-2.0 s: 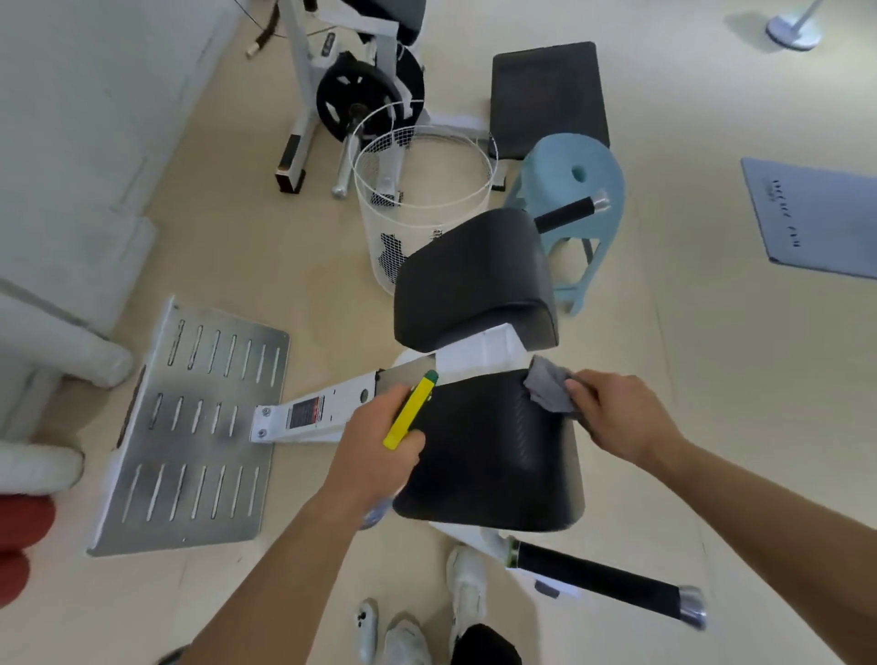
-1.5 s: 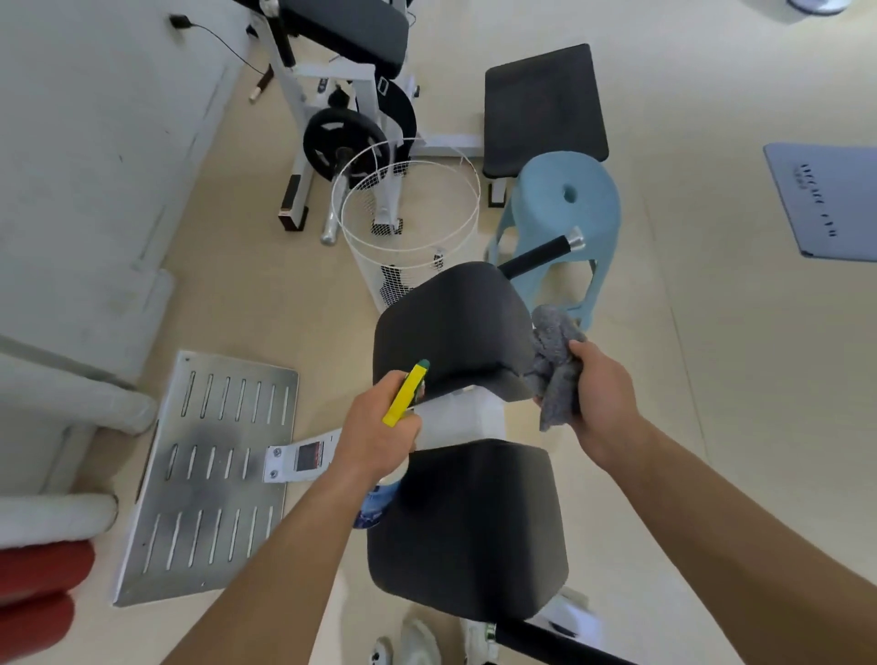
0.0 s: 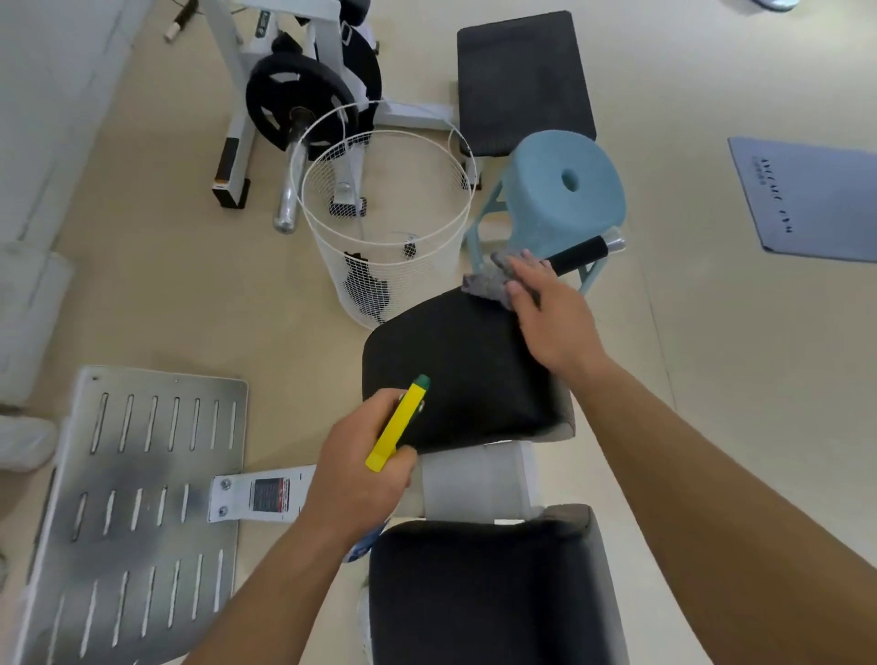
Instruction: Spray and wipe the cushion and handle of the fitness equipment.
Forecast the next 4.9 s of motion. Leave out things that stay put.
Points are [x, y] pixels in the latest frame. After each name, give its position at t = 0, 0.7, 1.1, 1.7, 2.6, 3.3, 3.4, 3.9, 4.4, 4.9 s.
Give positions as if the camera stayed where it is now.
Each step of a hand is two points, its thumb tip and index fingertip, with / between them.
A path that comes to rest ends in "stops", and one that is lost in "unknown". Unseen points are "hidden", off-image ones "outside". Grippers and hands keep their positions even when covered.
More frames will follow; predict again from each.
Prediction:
spray bottle with yellow trigger head: [380, 474] [336, 500] [287, 494] [280, 499] [271, 555] [392, 550] [398, 549] [340, 573] [312, 579] [290, 587]
grey cleaning cloth: [493, 280] [435, 307] [379, 423] [379, 445] [345, 422] [445, 317] [468, 321] [455, 363] [500, 448] [419, 426]
left hand: [406, 449]/[423, 414] [374, 455]/[375, 450] [315, 468]/[320, 446] [306, 476]/[312, 447] [307, 537]/[322, 492] [466, 528]/[466, 482] [475, 524]/[472, 487] [400, 531]/[390, 506] [364, 540]/[357, 518] [340, 548]/[331, 533]
right hand: [511, 284]/[502, 253] [450, 291]/[438, 282] [390, 448]/[358, 419] [394, 448]/[369, 438] [338, 416]/[359, 407] [457, 299]/[463, 309] [486, 301]/[501, 325] [474, 358]/[469, 345] [509, 441]/[473, 440] [354, 472]/[347, 442]

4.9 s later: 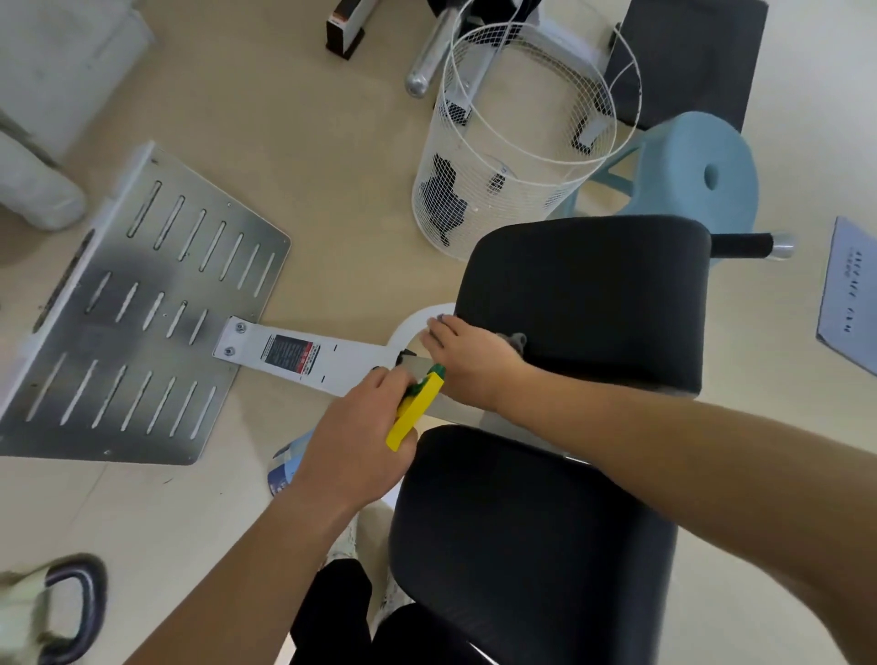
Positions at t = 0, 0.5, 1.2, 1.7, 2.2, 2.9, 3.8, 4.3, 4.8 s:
spray bottle with yellow trigger head: [354, 436] [350, 418] [317, 374] [313, 360] [346, 344] [422, 278] [609, 293] outside [839, 541]
grey cleaning cloth: [510, 343] [509, 359] [455, 257] [450, 277] [460, 368] [611, 216] [699, 276] outside [863, 409]
left hand: [410, 421]/[413, 402] [400, 410]/[413, 372] [358, 364]/[381, 335] [348, 352]/[370, 320] [384, 337]/[399, 300] [454, 268]/[485, 241] [643, 286]/[683, 252] outside [831, 495]/[850, 457]
right hand: [429, 359]/[425, 328] [538, 391]/[496, 366] [460, 268]/[468, 234] [456, 266]/[471, 269] [436, 355]/[460, 346] [631, 205]/[650, 234] [724, 298]/[735, 264] outside outside/[858, 394]

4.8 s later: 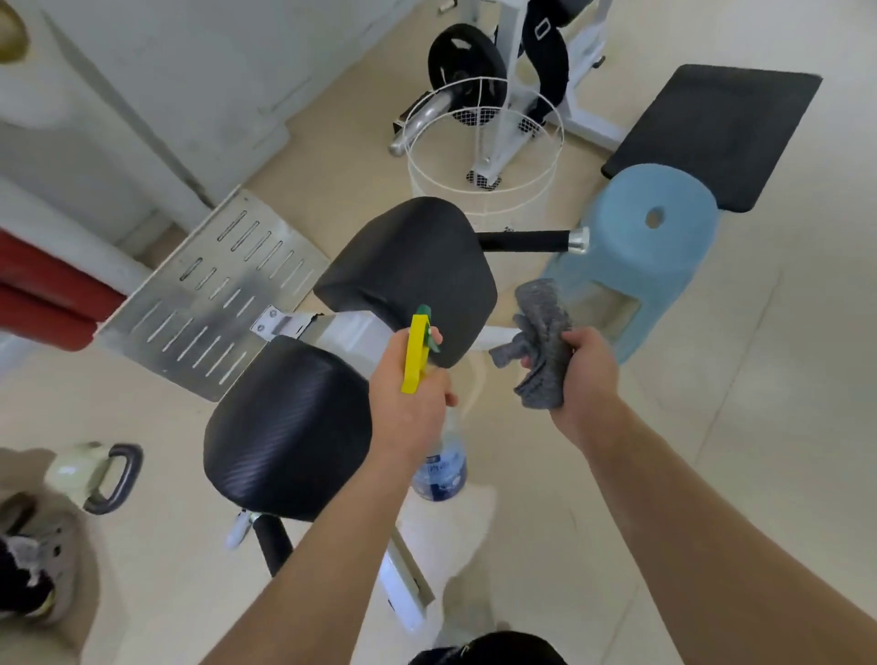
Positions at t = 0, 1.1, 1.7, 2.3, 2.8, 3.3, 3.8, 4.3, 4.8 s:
spray bottle with yellow trigger head: [432, 414] [558, 401] [505, 418] [501, 441] [507, 453] [505, 449] [509, 451] [508, 434] [516, 416]
grey cleaning cloth: [539, 346] [571, 256] [453, 300] [406, 326] [441, 378] [412, 367] [456, 345] [499, 328] [505, 331]
left hand: [436, 378]/[442, 343] [541, 385]/[535, 367] [499, 401]/[490, 373] [489, 423]/[479, 399] [500, 433]/[479, 411] [490, 431]/[479, 409] [493, 434]/[487, 410] [506, 418]/[500, 394] [516, 405]/[506, 388]
right hand: [559, 338]/[535, 332] [576, 245]/[563, 242] [469, 322]/[456, 301] [425, 329]/[395, 316] [452, 366]/[437, 365] [435, 373]/[426, 365] [477, 331]/[468, 339] [511, 330]/[498, 330] [509, 321]/[489, 319]

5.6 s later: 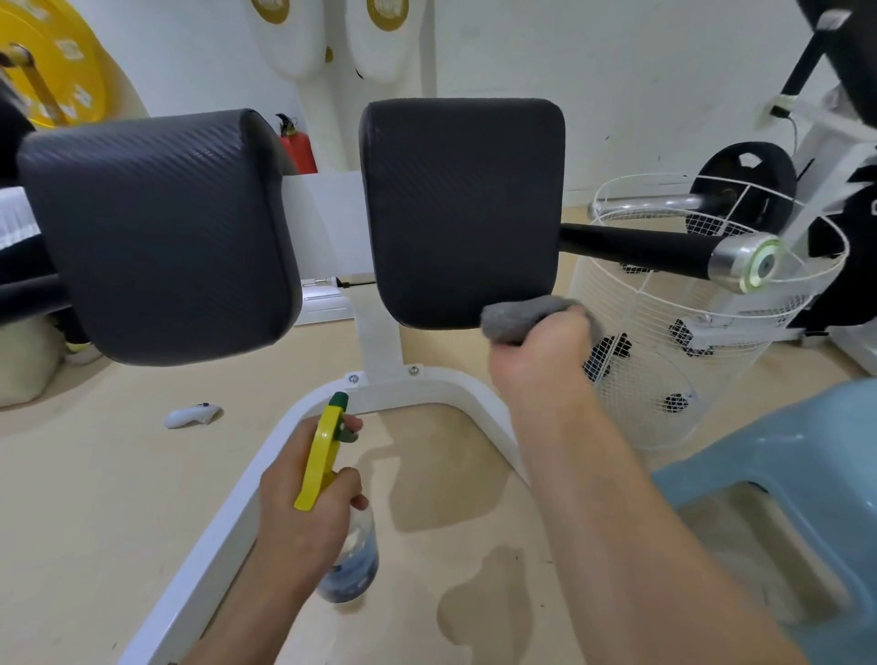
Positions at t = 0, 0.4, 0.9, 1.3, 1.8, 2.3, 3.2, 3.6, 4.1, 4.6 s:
spray bottle with yellow trigger head: [338, 507] [320, 521] [317, 521] [352, 522] [454, 415] [552, 377] [528, 427] [456, 356] [414, 380] [381, 364]
grey cleaning cloth: [532, 319] [471, 350] [404, 228] [533, 242] [522, 300] [587, 373] [624, 262] [542, 158] [539, 122] [470, 188]
left hand: [347, 481]/[362, 430] [332, 495]/[347, 443] [332, 492]/[344, 440] [381, 484]/[389, 431] [468, 387]/[489, 337] [577, 305]/[577, 298] [539, 349]/[544, 343] [464, 289]/[479, 260] [426, 312]/[443, 288] [401, 294]/[418, 265]
right hand: [558, 303]/[541, 279] [489, 338]/[458, 341] [411, 262]/[411, 199] [548, 264]/[543, 205] [529, 318]/[556, 264] [602, 370]/[590, 345] [641, 275]/[651, 214] [542, 186]/[574, 138] [543, 133]/[593, 85] [484, 216]/[494, 142]

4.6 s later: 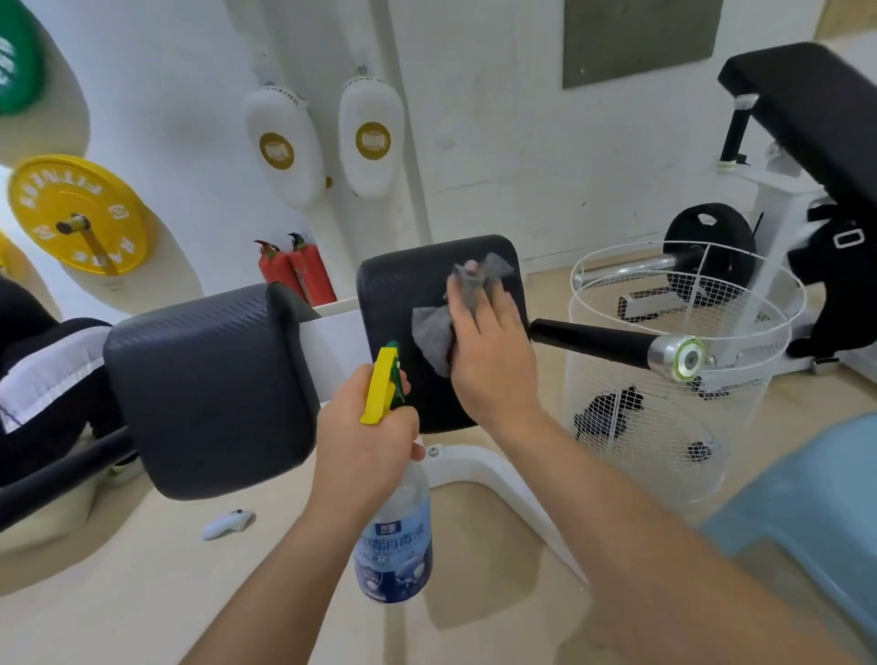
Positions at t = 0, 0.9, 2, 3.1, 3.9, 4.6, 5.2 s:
spray bottle with yellow trigger head: [391, 483] [481, 309] [629, 240] [614, 296] [539, 79] [405, 206] [422, 210]
grey cleaning cloth: [449, 315] [594, 202] [609, 180] [599, 223] [554, 207] [464, 279] [524, 264]
left hand: [401, 419]/[412, 394] [492, 271]/[501, 241] [588, 231]/[572, 215] [567, 282]/[552, 266] [537, 89]/[558, 41] [423, 210]/[451, 201] [443, 215]/[472, 222]
right hand: [464, 335]/[462, 279] [615, 201]/[617, 177] [622, 171]/[607, 173] [610, 217]/[595, 214] [565, 213]/[542, 191] [468, 279]/[455, 281] [527, 275]/[510, 279]

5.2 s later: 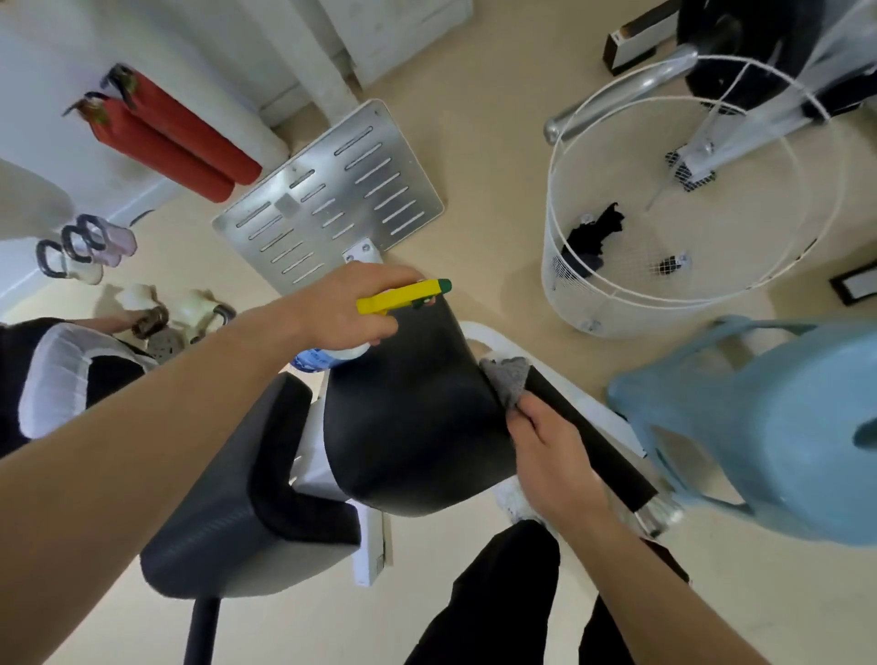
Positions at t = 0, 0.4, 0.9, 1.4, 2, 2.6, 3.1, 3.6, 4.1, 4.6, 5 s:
spray bottle with yellow trigger head: [356, 329] [389, 340] [386, 344] [340, 323] [317, 327] [303, 343] [293, 540] outside outside outside outside
grey cleaning cloth: [506, 378] [487, 349] [530, 431] [426, 336] [404, 280] [470, 340] [574, 517] outside outside outside [169, 616]
left hand: [387, 328]/[426, 310] [420, 339]/[448, 319] [413, 342]/[445, 316] [369, 317]/[396, 280] [337, 320]/[357, 287] [327, 329]/[352, 293] [325, 494]/[324, 419] outside outside outside outside
right hand: [513, 409]/[496, 424] [506, 378]/[484, 379] [529, 454]/[514, 466] [449, 330]/[416, 312] [423, 285]/[400, 279] [491, 370]/[461, 360] [573, 472]/[546, 476] outside outside outside [179, 619]/[172, 605]

